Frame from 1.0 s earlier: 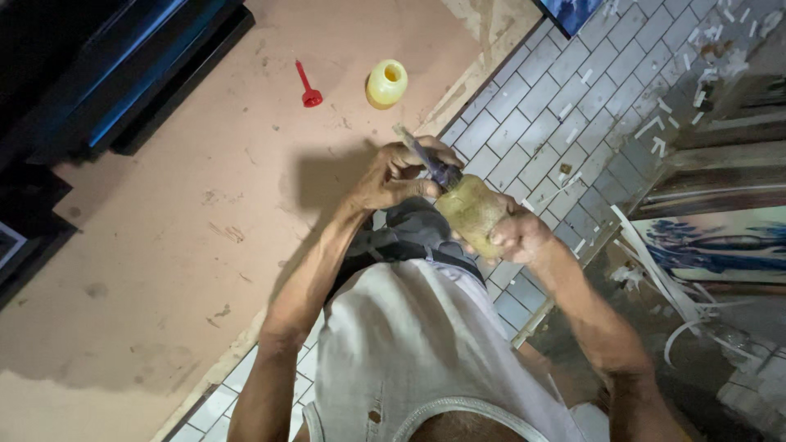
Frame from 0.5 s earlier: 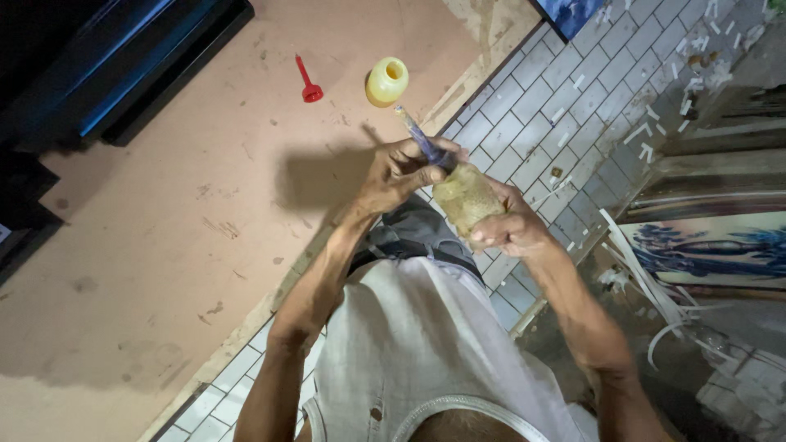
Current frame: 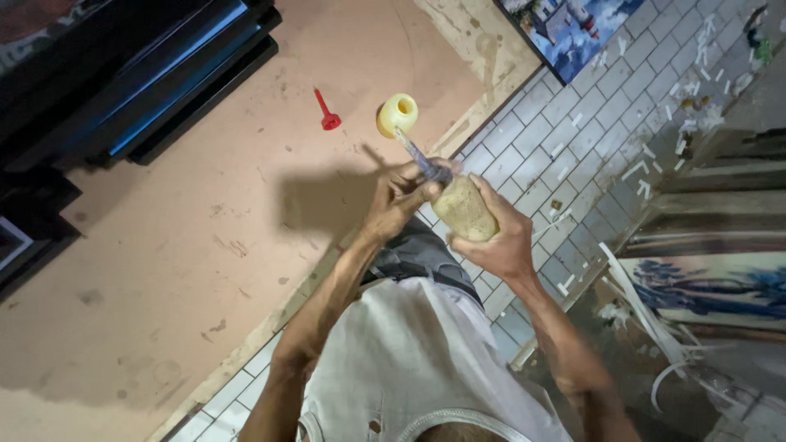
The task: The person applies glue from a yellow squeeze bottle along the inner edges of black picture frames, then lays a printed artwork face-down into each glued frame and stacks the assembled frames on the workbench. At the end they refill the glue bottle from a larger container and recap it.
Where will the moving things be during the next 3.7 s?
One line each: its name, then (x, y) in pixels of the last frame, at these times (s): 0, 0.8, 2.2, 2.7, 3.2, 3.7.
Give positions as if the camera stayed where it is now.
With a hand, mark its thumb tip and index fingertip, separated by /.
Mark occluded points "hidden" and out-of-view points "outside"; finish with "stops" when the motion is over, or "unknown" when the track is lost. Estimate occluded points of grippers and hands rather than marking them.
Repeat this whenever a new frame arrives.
grimy yellowish glue bottle with dark nozzle: (461, 204) (457, 166) outside (550, 189) (549, 387) outside
left hand: (439, 190)/(452, 169) (428, 146)/(439, 131) (370, 71)/(359, 67) (462, 130)/(460, 129) (522, 239)/(515, 237) (476, 312)/(465, 308)
right hand: (453, 236)/(478, 178) (483, 193)/(439, 156) (523, 21)/outside (530, 203)/(563, 183) (536, 385)/(549, 388) outside

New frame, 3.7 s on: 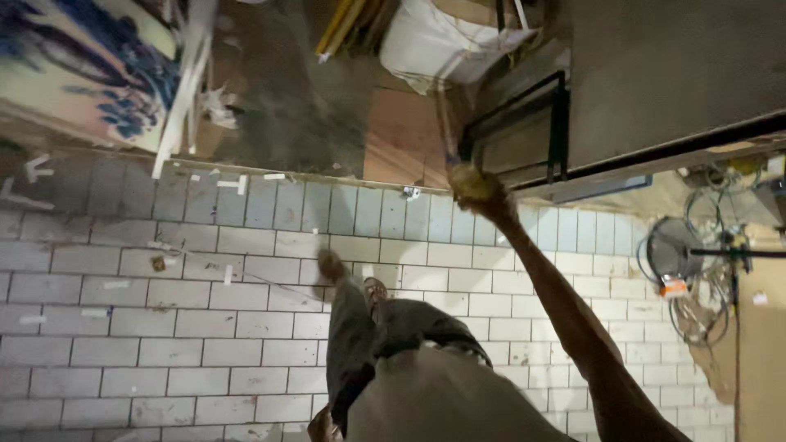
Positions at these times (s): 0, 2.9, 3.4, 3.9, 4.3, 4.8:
left hand: (335, 384)/(340, 387) (391, 149)/(388, 153) (396, 148)/(392, 154) (394, 137)/(392, 144) (383, 160)/(385, 159) (303, 395)/(312, 386)

